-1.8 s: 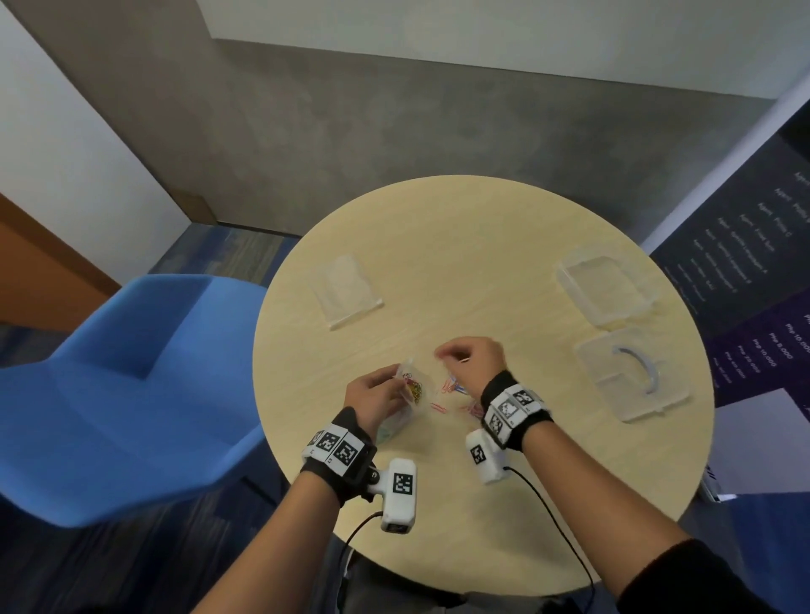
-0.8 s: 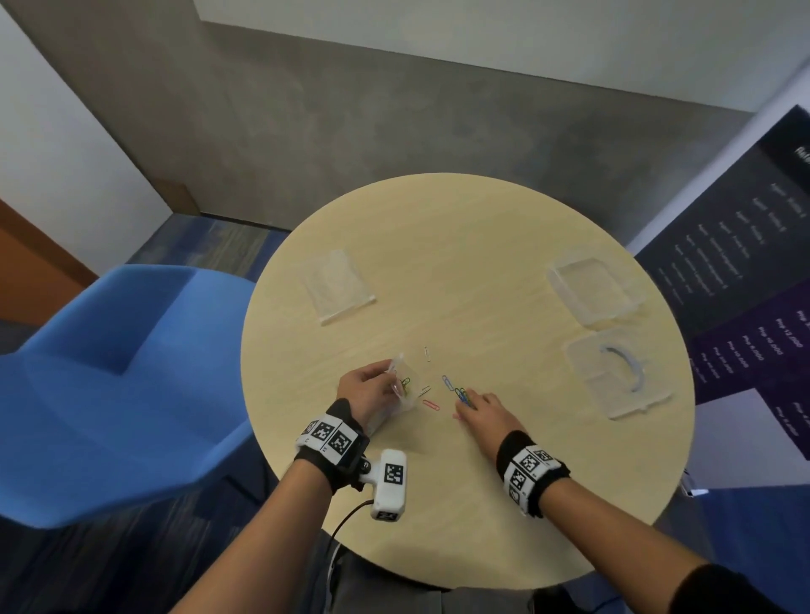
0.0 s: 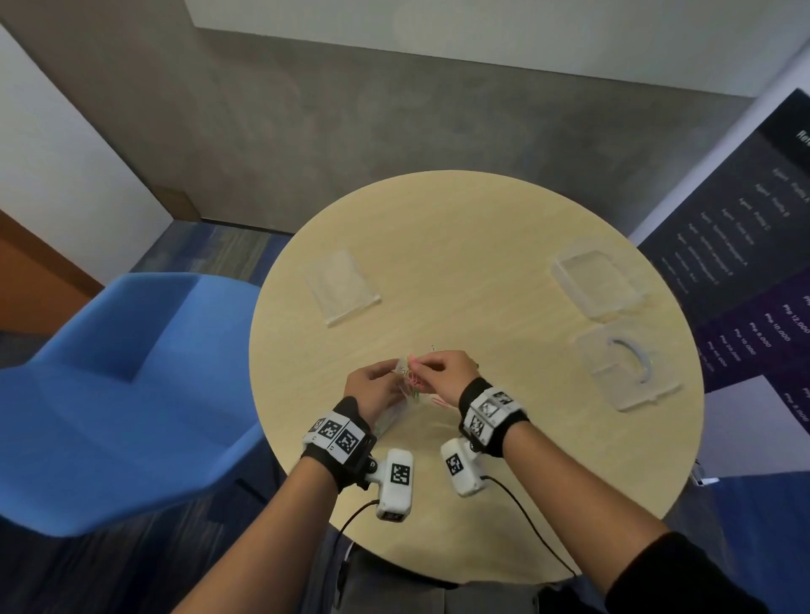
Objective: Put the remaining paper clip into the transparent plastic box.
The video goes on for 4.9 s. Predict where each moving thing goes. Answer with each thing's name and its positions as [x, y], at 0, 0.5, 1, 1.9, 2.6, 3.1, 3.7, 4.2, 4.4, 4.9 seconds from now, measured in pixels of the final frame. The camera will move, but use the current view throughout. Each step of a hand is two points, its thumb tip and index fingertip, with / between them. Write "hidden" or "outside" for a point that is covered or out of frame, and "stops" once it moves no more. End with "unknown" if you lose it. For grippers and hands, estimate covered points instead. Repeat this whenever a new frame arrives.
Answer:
clear zip bag of colored paper clips: [400, 391] [391, 392] [383, 400] [380, 402] [395, 408] [405, 410] [396, 410] [391, 414] [393, 413] [399, 413]
green paper clips: [487, 403] [487, 403] [487, 403] [474, 378] [478, 425] [457, 382] hidden hidden hidden hidden
left hand: [404, 386]/[407, 366] [392, 384]/[396, 365] [376, 394]/[382, 378] [377, 395]/[381, 380] [392, 402]/[396, 387] [406, 404]/[409, 389] [389, 403]/[395, 386] [386, 407]/[392, 388] [388, 405]/[396, 389] [397, 406]/[403, 387]
right hand: [412, 367]/[409, 367] [407, 383]/[409, 376] [427, 375]/[461, 351] [467, 423]/[470, 387] [493, 434]/[477, 421] [454, 381]/[456, 374] [496, 381]/[514, 365] [449, 438]/[447, 401] [491, 446]/[492, 411] [503, 437]/[501, 437]

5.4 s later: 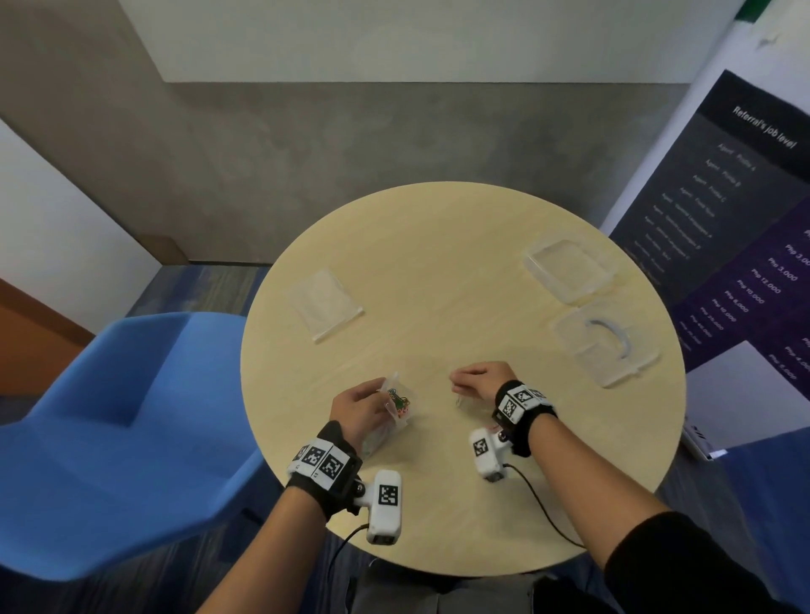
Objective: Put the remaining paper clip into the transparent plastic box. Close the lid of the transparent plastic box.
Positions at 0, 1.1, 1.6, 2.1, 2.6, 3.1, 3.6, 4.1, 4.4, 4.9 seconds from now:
clear zip bag of colored paper clips: [392, 408] [385, 401] [384, 398] [373, 400] [376, 398] [375, 395] [369, 389] [416, 387] [423, 402] [427, 391]
white paper clip: [416, 394] [416, 394] [437, 386] hidden hidden hidden hidden hidden hidden hidden
left hand: [390, 401]/[393, 385] [383, 383]/[392, 373] [376, 386]/[384, 374] [368, 388]/[375, 375] [372, 393]/[379, 375] [376, 380]/[380, 370] [382, 400]/[366, 376] [393, 387]/[392, 378] [397, 373]/[414, 358] [430, 356]/[427, 360]
right hand: [449, 379]/[452, 376] [483, 440]/[487, 441] [455, 391]/[452, 388] [439, 389]/[433, 389] [450, 365]/[450, 369] [396, 384]/[383, 381] [396, 373]/[396, 372] [437, 363]/[436, 367] [438, 375]/[440, 380] [436, 359]/[435, 367]

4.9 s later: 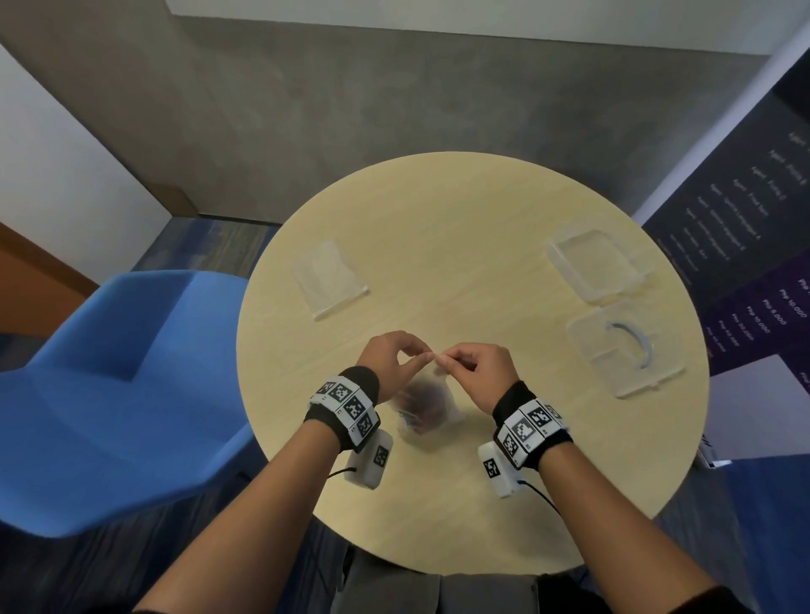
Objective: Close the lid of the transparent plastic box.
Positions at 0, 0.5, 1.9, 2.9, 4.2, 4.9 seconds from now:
clear zip bag of colored paper clips: [424, 400] [405, 390] [385, 397] stops
empty clear zip bag: [330, 279] [330, 279] [421, 240] [501, 370] hidden hidden
transparent plastic box: [596, 263] [596, 263] [485, 342] [500, 371] stops
transparent lid with gray handle: [624, 348] [624, 348] [624, 348] [632, 345] [495, 358] [501, 353]
left hand: [433, 352]/[429, 356] [374, 353]/[373, 359] [416, 275]/[405, 260] [479, 353]/[476, 347] [461, 353]/[447, 338] [466, 355]/[456, 339]
right hand: [439, 356]/[437, 365] [440, 360]/[434, 368] [503, 374]/[497, 371] [562, 333]/[580, 319] [518, 377]/[530, 352] [547, 362]/[551, 350]

